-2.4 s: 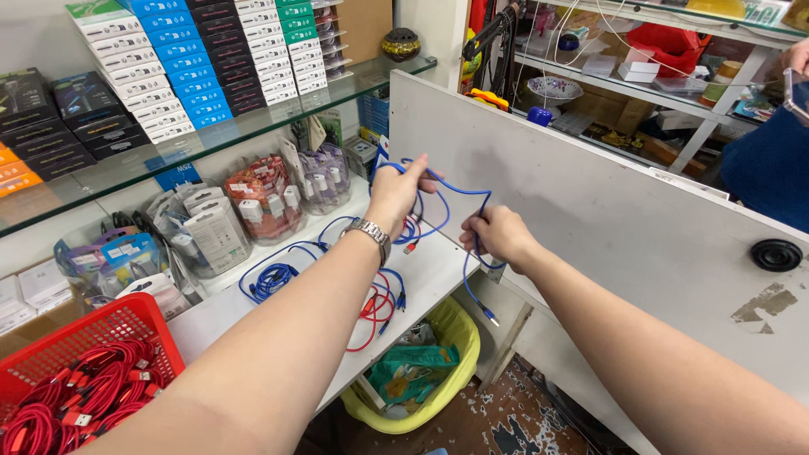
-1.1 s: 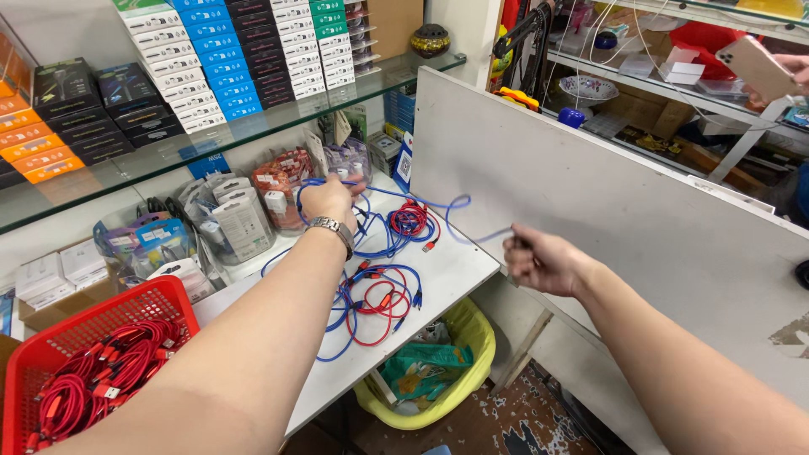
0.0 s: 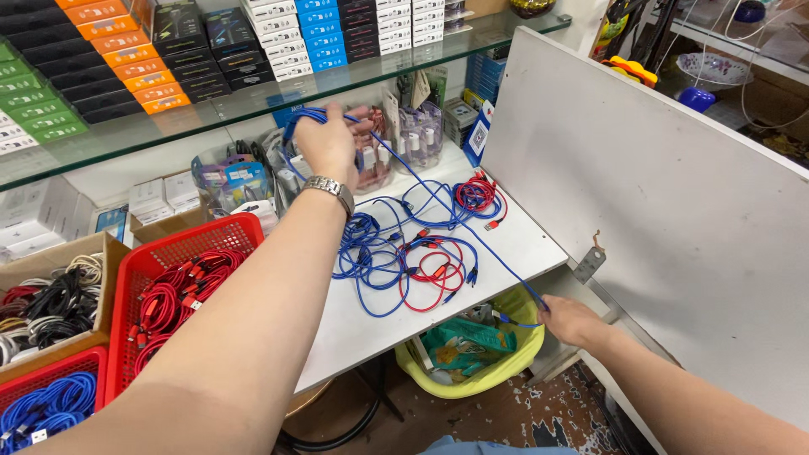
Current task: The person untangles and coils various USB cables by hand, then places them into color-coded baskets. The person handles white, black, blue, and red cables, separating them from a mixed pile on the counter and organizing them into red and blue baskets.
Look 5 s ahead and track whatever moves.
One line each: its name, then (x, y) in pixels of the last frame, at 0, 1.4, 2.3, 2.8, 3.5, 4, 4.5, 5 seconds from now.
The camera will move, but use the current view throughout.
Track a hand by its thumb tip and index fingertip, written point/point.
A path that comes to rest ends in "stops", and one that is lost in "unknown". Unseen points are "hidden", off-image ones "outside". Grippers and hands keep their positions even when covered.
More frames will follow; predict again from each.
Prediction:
blue multi-head USB cable: (407, 171) (440, 137) (344, 184) (404, 154) (404, 195) (404, 172) (419, 204) (403, 173)
left hand: (333, 99)/(344, 104) (401, 132)/(401, 160) (353, 148)/(360, 157) (380, 143)/(395, 161) (389, 172)/(400, 189) (378, 118)/(390, 124) (418, 185)/(418, 213) (393, 116)/(408, 122)
right hand: (544, 314)/(548, 315) (471, 149)/(462, 159) (379, 237)/(372, 260) (459, 131)/(458, 139) (439, 184)/(430, 198) (426, 208)/(409, 220) (463, 172)/(452, 186) (430, 221)/(413, 230)

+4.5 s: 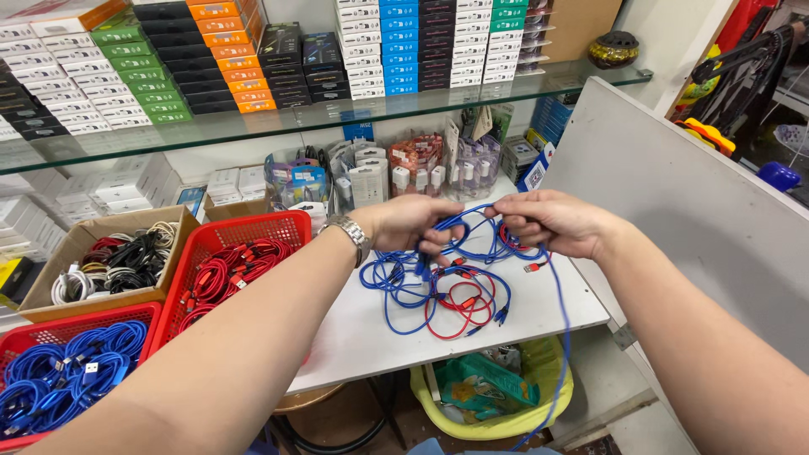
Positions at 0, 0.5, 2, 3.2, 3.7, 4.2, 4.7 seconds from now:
blue multi-head USB cable: (455, 225) (445, 194) (460, 212) (468, 206) (487, 206) (470, 205) (456, 206)
left hand: (457, 207)/(453, 233) (445, 142)/(458, 149) (443, 180)/(444, 196) (459, 203)/(455, 205) (478, 205)/(474, 207) (462, 204)/(450, 210) (456, 206)/(446, 211)
right hand: (502, 202)/(489, 213) (463, 242)/(445, 248) (480, 199)/(467, 201) (517, 203)/(511, 203) (510, 212)/(498, 212) (496, 207)/(514, 179) (463, 244)/(465, 227)

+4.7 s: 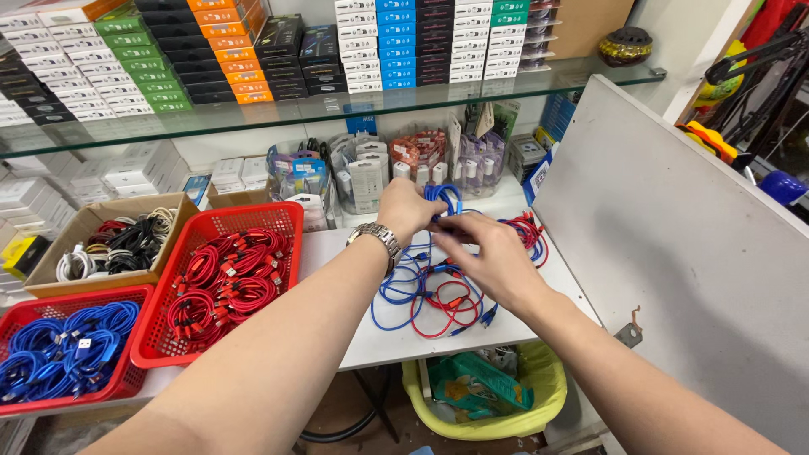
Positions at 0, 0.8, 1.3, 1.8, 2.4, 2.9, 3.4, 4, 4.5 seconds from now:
blue multi-head USB cable: (442, 202) (389, 208) (225, 258) (74, 320) (65, 333) (54, 337) stops
red multi-head USB cable: (446, 305) (446, 305) (446, 305) (446, 305) (446, 305) (446, 305) (446, 305) (448, 268) (487, 178)
left hand: (444, 202)/(434, 206) (374, 209)/(377, 217) (185, 261)/(190, 269) (26, 335)/(14, 333) outside (223, 244)/(220, 239) (398, 224)/(395, 222) (439, 227)/(441, 240) (435, 219)/(440, 227)
right hand: (440, 242)/(444, 225) (403, 221)/(406, 226) (229, 263)/(233, 263) (52, 321)/(76, 311) (57, 335)/(62, 321) (232, 256)/(241, 256) (430, 260)/(429, 258) (451, 244)/(453, 249) (538, 109)/(528, 117)

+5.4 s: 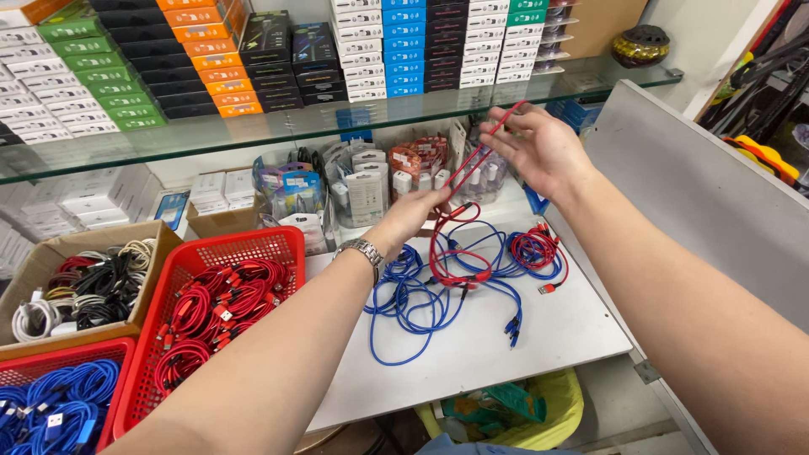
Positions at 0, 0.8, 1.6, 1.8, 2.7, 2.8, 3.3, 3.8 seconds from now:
red multi-head USB cable: (458, 221) (462, 192) (461, 247) (460, 242) (432, 272) (438, 277) (399, 270) (466, 195)
left hand: (438, 188)/(446, 209) (372, 229)/(371, 234) (402, 169)/(412, 186) (382, 175)/(394, 188) (419, 172)/(434, 191) (429, 174)/(444, 194) (376, 160)/(391, 165) (341, 146)/(359, 153)
right hand: (513, 112)/(501, 104) (575, 138)/(572, 138) (496, 189)/(481, 202) (495, 205)/(482, 216) (441, 217)/(438, 200) (436, 217)/(428, 218) (457, 208)/(454, 215) (497, 205)/(491, 211)

